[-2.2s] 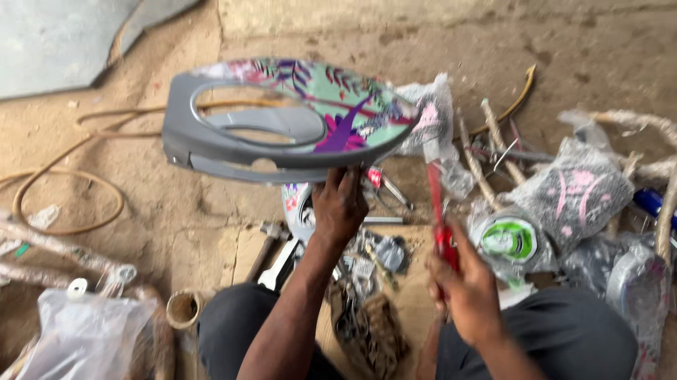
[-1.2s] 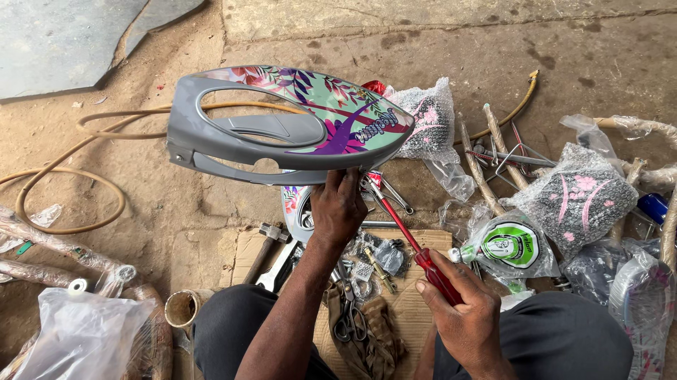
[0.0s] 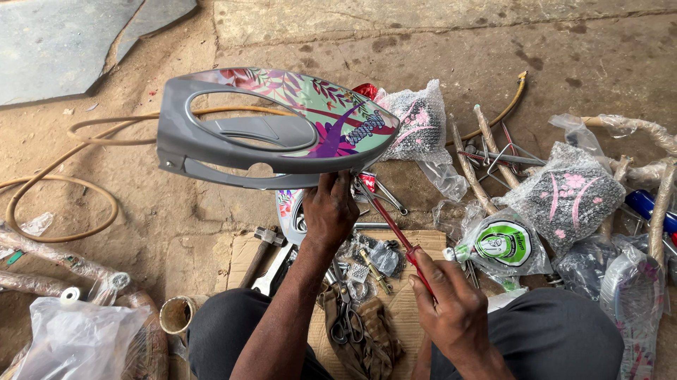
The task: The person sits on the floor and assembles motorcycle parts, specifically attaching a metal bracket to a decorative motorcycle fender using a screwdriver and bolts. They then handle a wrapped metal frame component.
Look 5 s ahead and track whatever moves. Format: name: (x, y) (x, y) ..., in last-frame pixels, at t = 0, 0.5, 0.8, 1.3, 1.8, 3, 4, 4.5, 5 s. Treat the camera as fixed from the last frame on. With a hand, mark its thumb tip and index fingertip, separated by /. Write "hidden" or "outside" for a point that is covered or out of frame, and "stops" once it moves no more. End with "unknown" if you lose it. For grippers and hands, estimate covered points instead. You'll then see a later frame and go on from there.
floral decorated grey fender: (278, 126) (279, 129) (269, 135) (272, 130) (281, 132) (290, 133) (298, 135) (306, 142) (306, 146)
red screwdriver: (406, 245) (408, 256) (404, 261) (412, 270) (414, 270) (418, 274) (422, 288) stops
left hand: (342, 189)/(345, 160) (346, 186)/(350, 160) (340, 192)/(345, 165) (345, 195)/(348, 170) (346, 198)/(352, 176) (352, 204)/(358, 181) (362, 210)/(367, 192) (367, 212)/(372, 195) (370, 216)/(373, 201)
right hand: (416, 282)/(423, 251) (435, 281)/(431, 266) (435, 284)/(432, 270) (428, 293)/(404, 283) (417, 303)/(431, 276) (437, 292)/(449, 277) (447, 307)/(433, 288) (441, 303)/(431, 291) (422, 313)/(433, 290)

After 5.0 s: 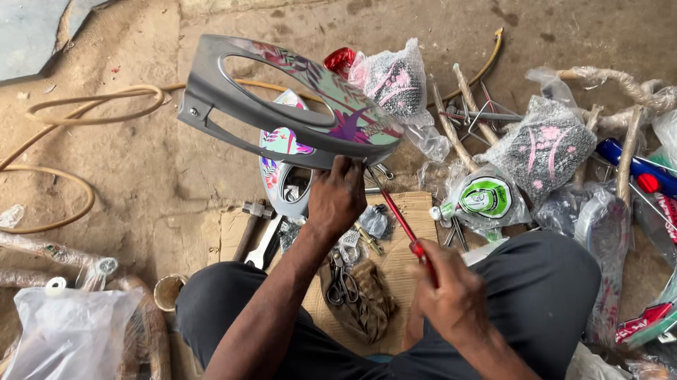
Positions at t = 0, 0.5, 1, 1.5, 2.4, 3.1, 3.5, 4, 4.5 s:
floral decorated grey fender: (290, 103) (295, 102) (294, 99) (245, 117) (244, 188) (262, 210) stops
red screwdriver: (413, 239) (414, 238) (411, 249) (417, 182) (342, 267) stops
small clear plastic hardware bag: hidden hidden hidden (375, 223) (371, 224) (343, 179) (352, 180) (351, 172) (346, 170)
left hand: (358, 174)/(360, 159) (360, 170)/(362, 154) (361, 171)/(361, 160) (263, 132)/(261, 130) (288, 180)/(273, 183) (329, 159)/(342, 164) (343, 169)/(348, 171) (348, 174)/(341, 178) (348, 177)/(350, 181)
right hand: (413, 262)/(422, 239) (407, 268)/(423, 239) (435, 255)/(413, 248) (431, 186)/(420, 184) (375, 228)/(383, 226) (345, 193)/(346, 186) (373, 176)/(363, 175) (357, 182)/(359, 179) (359, 184)/(355, 174)

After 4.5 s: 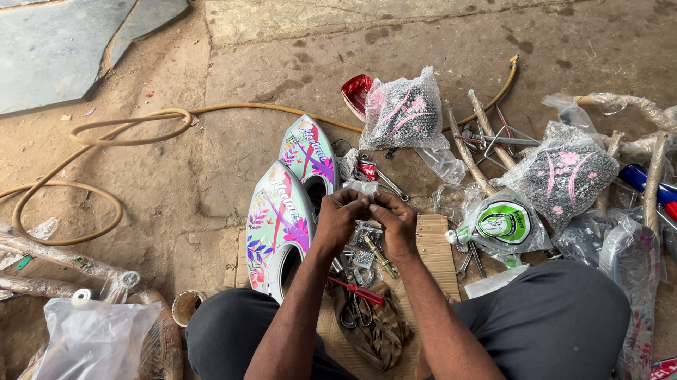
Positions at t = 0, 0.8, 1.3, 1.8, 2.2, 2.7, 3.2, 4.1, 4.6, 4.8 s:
small clear plastic hardware bag: (363, 193) (368, 199) (381, 198) (367, 205) (364, 205) (350, 211) (361, 222) (354, 197) (374, 200) (378, 200)
small black metal bracket: hidden hidden hidden hidden hidden hidden (383, 165) (392, 180) (404, 184) (397, 182)
left hand: (365, 200)/(367, 204) (370, 199)/(371, 204) (379, 231)/(375, 173) (345, 182)/(360, 195) (347, 185)/(357, 194) (335, 189)/(343, 195) (342, 197)/(350, 205) (332, 180)/(345, 187) (352, 181)/(364, 190) (359, 180)/(371, 193)
right hand: (376, 207)/(372, 197) (381, 205)/(379, 202) (391, 193)/(395, 185) (383, 194)/(387, 188) (406, 196)/(406, 188) (376, 245)/(381, 232) (378, 164)/(381, 158) (400, 189)/(396, 178) (403, 191)/(404, 183) (393, 193)/(394, 186)

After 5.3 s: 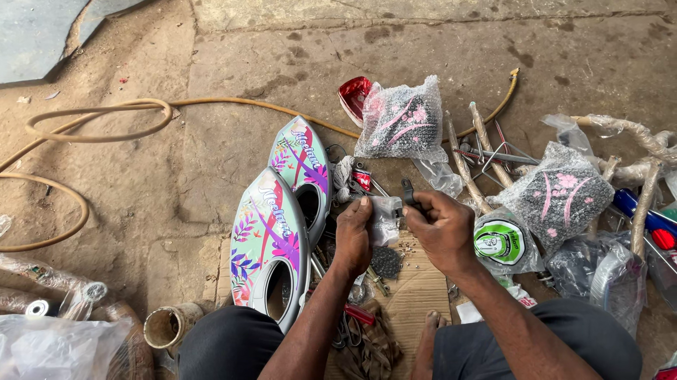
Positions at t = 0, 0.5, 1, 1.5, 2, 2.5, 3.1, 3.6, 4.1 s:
small clear plastic hardware bag: (385, 218) (380, 217) (391, 221) (388, 218) (392, 225) (391, 223) (382, 224) (381, 233) (388, 236)
small black metal bracket: (407, 198) (401, 201) (394, 216) (413, 207) hidden hidden hidden hidden hidden
left hand: (363, 196)/(382, 201) (363, 198)/(377, 201) (374, 202)/(387, 209) (363, 194)/(385, 207) (375, 199)/(388, 220) (387, 209)/(391, 211) (375, 204)/(386, 208) (380, 218)/(378, 211) (382, 216)/(385, 214)
right hand: (409, 210)/(411, 198) (418, 211)/(409, 197) (408, 218)/(409, 206) (427, 208)/(424, 199) (409, 217)/(410, 210) (399, 215)/(403, 217) (398, 210)/(400, 216) (419, 212)/(419, 205) (406, 260)/(410, 238)

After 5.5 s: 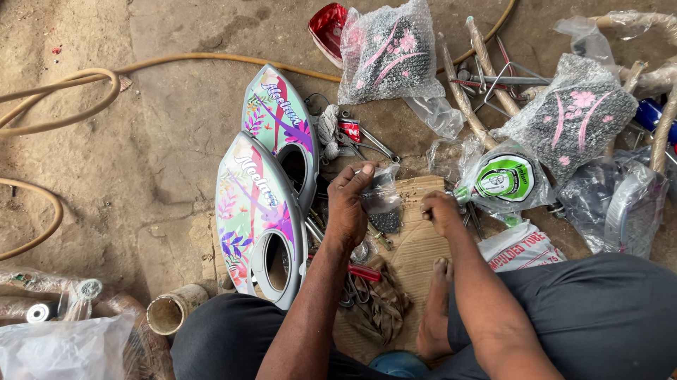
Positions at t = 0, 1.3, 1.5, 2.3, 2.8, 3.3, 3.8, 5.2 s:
small clear plastic hardware bag: (382, 190) (388, 179) (387, 188) (393, 185) (392, 185) (393, 183) (448, 177) (632, 319)
plastic bag of orange reflectors: hidden hidden hidden hidden hidden hidden outside (647, 356)
left hand: (368, 167)/(377, 166) (371, 154)/(382, 164) (372, 159)/(381, 169) (374, 153)/(384, 166) (373, 155)/(386, 165) (373, 153)/(384, 167) (423, 141)/(440, 158) (641, 352)/(626, 327)
right hand: (418, 207)/(417, 202) (417, 176)/(410, 169) (409, 179)/(402, 175) (413, 170)/(402, 164) (404, 173)/(395, 158) (409, 167)/(398, 158) (463, 167)/(469, 149) (618, 369)/(620, 356)

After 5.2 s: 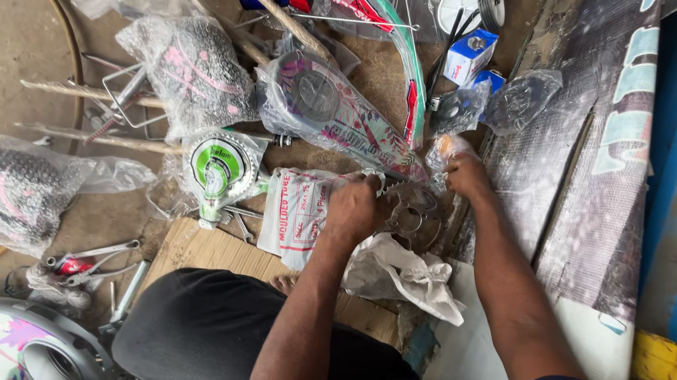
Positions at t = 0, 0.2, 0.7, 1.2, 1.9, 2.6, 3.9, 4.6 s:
small clear plastic hardware bag: (372, 179) (374, 179) (359, 184) hidden hidden hidden hidden hidden
plastic-wrapped floral chain guard: (338, 114) (338, 114) (333, 114) (334, 107) (372, 89) stops
wrapped metal fork: (291, 26) (291, 26) (291, 26) (291, 26) (293, 28) (320, 40) outside outside
left hand: (395, 198)/(378, 187) (393, 199)/(374, 188) (366, 198)/(355, 191) (296, 156)/(298, 156) (284, 143)/(289, 146) (271, 143)/(276, 146) outside outside
right hand: (448, 178)/(442, 168) (446, 176)/(442, 169) (374, 143)/(380, 128) (338, 124)/(337, 93) (346, 113)/(345, 88) (393, 112)/(394, 102) outside/(94, 374) outside/(66, 361)

